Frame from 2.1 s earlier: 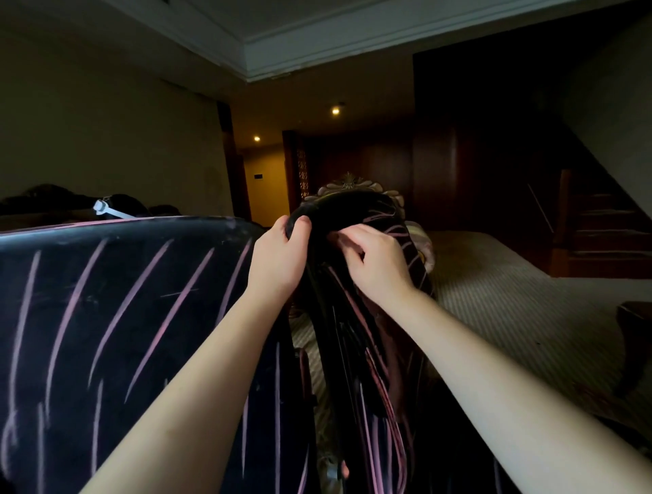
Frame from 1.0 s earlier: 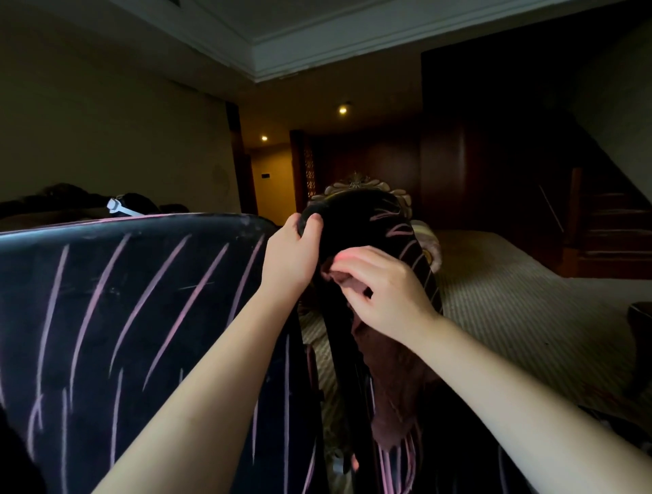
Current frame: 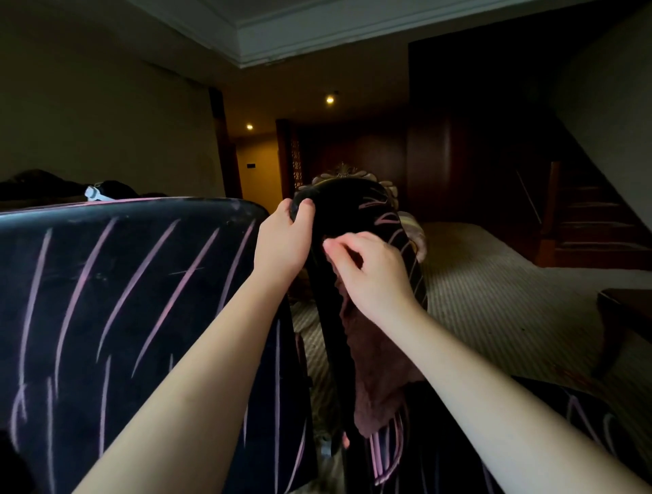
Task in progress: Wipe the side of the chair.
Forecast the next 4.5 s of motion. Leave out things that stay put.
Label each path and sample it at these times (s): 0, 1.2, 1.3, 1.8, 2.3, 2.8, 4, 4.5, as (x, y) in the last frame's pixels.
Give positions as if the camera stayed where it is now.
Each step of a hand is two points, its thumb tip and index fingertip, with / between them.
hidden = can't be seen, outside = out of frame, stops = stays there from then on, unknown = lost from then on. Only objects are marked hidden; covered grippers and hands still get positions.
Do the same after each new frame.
reddish-brown cloth: (375, 351) (372, 388) (363, 357) (362, 352) (379, 362) (384, 359) (405, 400) (412, 407)
left hand: (304, 196)/(306, 202) (306, 196)/(309, 198) (306, 195)/(305, 198) (306, 195)/(311, 200) (308, 195)/(317, 205) (331, 245)/(329, 262) (337, 270)/(333, 288) (345, 307)/(335, 321)
right hand: (325, 243)/(323, 245) (346, 280)/(346, 275) (332, 254)/(327, 246) (336, 246)/(331, 236) (344, 253)/(340, 241) (354, 275)/(347, 242) (388, 311)/(366, 300) (388, 307)/(362, 300)

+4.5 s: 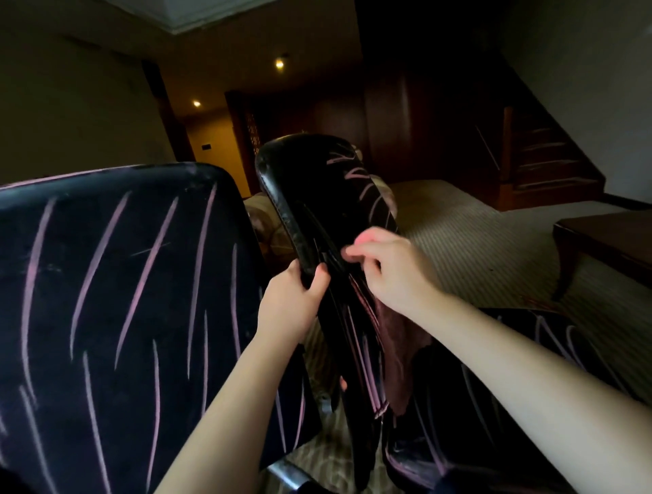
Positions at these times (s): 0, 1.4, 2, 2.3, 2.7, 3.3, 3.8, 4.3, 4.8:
reddish-brown cloth: (399, 341) (408, 354) (408, 360) (409, 400) (399, 379) (409, 411) (416, 408) (417, 413) (416, 418)
left hand: (324, 260)/(316, 276) (323, 263)/(302, 271) (321, 263)/(304, 271) (323, 265)/(303, 270) (336, 291)/(319, 313) (337, 291)/(323, 321) (332, 295)/(323, 323) (338, 302)/(322, 328) (344, 337)/(340, 361)
right hand: (366, 254)/(340, 251) (376, 269)/(353, 261) (365, 280)/(350, 258) (401, 333)/(383, 319) (374, 309)/(363, 281) (401, 341)/(389, 318) (401, 330)/(388, 312) (398, 337)/(387, 312) (398, 331)/(383, 308)

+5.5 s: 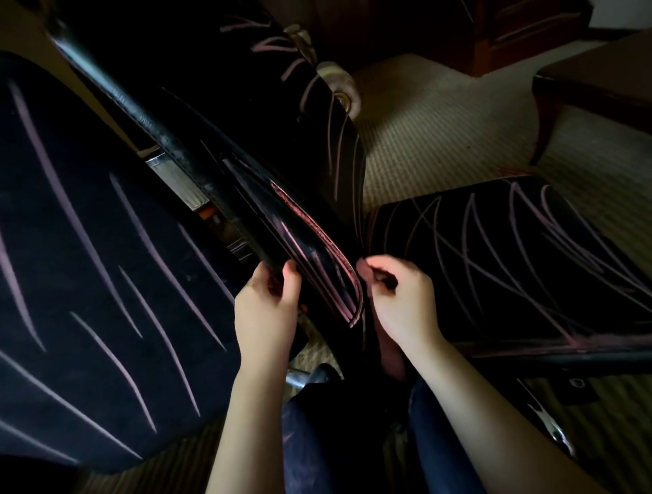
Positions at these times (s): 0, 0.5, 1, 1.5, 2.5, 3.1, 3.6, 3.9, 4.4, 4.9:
reddish-brown cloth: (385, 336) (387, 334) (389, 341) (381, 333) (365, 333) (364, 333) (359, 328) (358, 331) (357, 332) (359, 350)
left hand: (290, 260)/(290, 284) (288, 259)/(277, 272) (287, 260)/(278, 273) (310, 290)/(296, 307) (328, 331)/(317, 340) (327, 332)/(319, 346) stops
right hand: (380, 284)/(362, 260) (382, 284)/(361, 262) (385, 293)/(365, 272) (387, 312)/(369, 294) (370, 323)/(367, 313) (369, 320)/(369, 312) (361, 317)/(364, 315) (361, 319)/(365, 312) (359, 326)/(362, 321) (362, 348)/(355, 337)

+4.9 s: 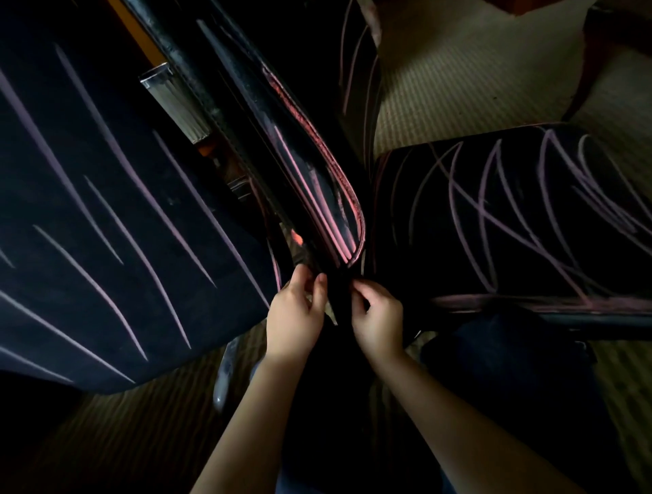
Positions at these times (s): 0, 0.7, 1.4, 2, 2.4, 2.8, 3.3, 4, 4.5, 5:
reddish-brown cloth: (354, 295) (355, 301) (360, 324) (361, 315) (353, 297) (353, 297) (343, 280) (346, 290) (321, 288) (312, 294)
left hand: (321, 276)/(314, 288) (320, 275)/(314, 287) (322, 277)/(315, 288) (324, 279)/(318, 290) (323, 279)/(317, 289) (324, 280)/(315, 291) (323, 280)/(317, 290) (314, 290)/(318, 290) (296, 288)/(305, 286) (287, 291)/(296, 289)
right hand: (358, 293)/(352, 282) (357, 301)/(351, 288) (357, 321)/(353, 313) (365, 316)/(354, 307) (356, 301)/(349, 290) (355, 300)/(349, 287) (349, 285)/(340, 274) (350, 294)/(346, 284) (320, 280)/(319, 277) (300, 232)/(303, 227)

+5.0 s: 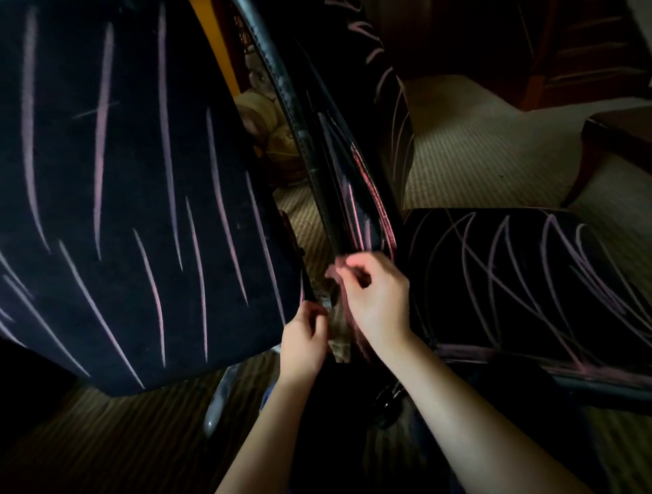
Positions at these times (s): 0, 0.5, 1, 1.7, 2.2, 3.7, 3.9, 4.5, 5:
reddish-brown cloth: (350, 321) (359, 312) (350, 288) (352, 315) (333, 302) (338, 247) (333, 241) (362, 302) (368, 311)
left hand: (319, 317)/(328, 316) (322, 316)/(331, 315) (322, 315)/(330, 316) (286, 240)/(297, 236) (273, 204)/(284, 203) (301, 118)/(297, 123) (303, 135)/(295, 140) (319, 166)/(305, 165) (330, 198)/(316, 192)
right hand: (347, 267)/(350, 263) (357, 251)/(357, 241) (336, 205)/(336, 197) (328, 239)/(338, 241) (330, 235)/(337, 235) (337, 159)/(324, 129) (327, 159)/(312, 118) (362, 223)/(342, 197) (371, 246)/(352, 217)

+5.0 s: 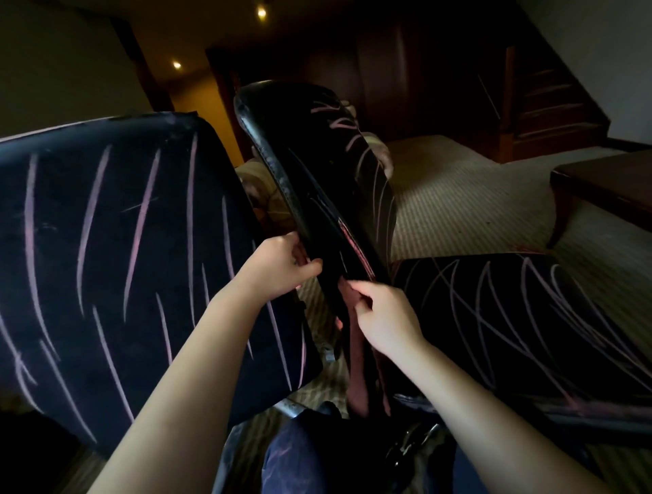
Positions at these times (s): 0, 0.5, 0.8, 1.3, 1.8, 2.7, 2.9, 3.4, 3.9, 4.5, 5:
reddish-brown cloth: (361, 356) (367, 358) (369, 368) (355, 357) (368, 374) (377, 385) (369, 357) (366, 368) (378, 371) (372, 382) (378, 398)
left hand: (322, 260)/(310, 257) (330, 272)/(324, 264) (332, 276)/(323, 277) (329, 275)/(319, 280) (330, 275)/(321, 278) (336, 287)/(327, 298) (340, 314)/(331, 318) (341, 317)/(332, 320) (342, 316)/(335, 319) (348, 358)/(347, 361) (349, 364)/(349, 367)
right hand: (360, 298)/(341, 274) (369, 304)/(348, 281) (355, 308)/(342, 275) (356, 299)/(352, 290) (362, 317)/(354, 301) (365, 324)/(356, 302) (364, 295)/(353, 270) (358, 304)/(346, 276) (365, 308)/(350, 291) (375, 363)/(368, 352) (385, 393)/(377, 385)

